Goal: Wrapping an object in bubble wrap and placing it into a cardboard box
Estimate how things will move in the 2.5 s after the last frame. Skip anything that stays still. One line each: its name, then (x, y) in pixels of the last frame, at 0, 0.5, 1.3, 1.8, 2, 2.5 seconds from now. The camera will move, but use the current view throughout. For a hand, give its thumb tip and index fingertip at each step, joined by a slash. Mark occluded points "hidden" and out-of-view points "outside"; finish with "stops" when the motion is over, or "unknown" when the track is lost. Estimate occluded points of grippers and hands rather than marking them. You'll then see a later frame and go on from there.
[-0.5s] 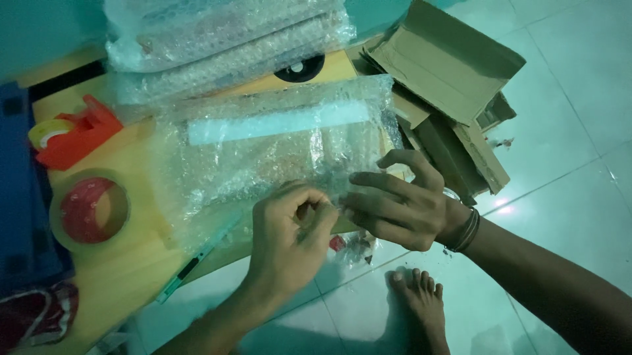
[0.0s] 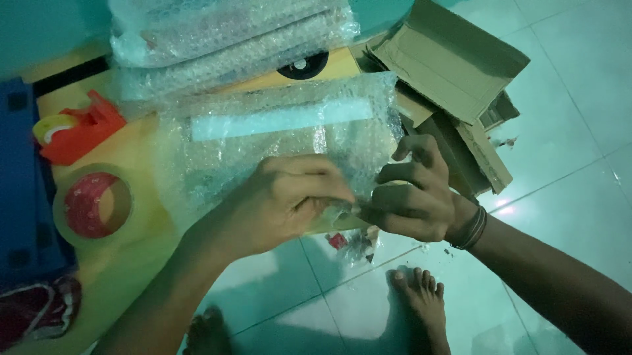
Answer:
small piece of clear tape: (351, 210) (362, 209) (366, 207) (370, 208) (368, 205) (351, 192)
left hand: (324, 204)/(352, 197) (338, 205)/(356, 202) (342, 201)/(355, 201) (355, 202)/(364, 204) (344, 190)/(357, 193) (312, 206)/(323, 191)
right hand: (363, 206)/(368, 210) (371, 203)/(383, 206) (375, 205)/(385, 202) (374, 202)/(384, 198) (370, 197)/(377, 190) (363, 196)/(371, 192)

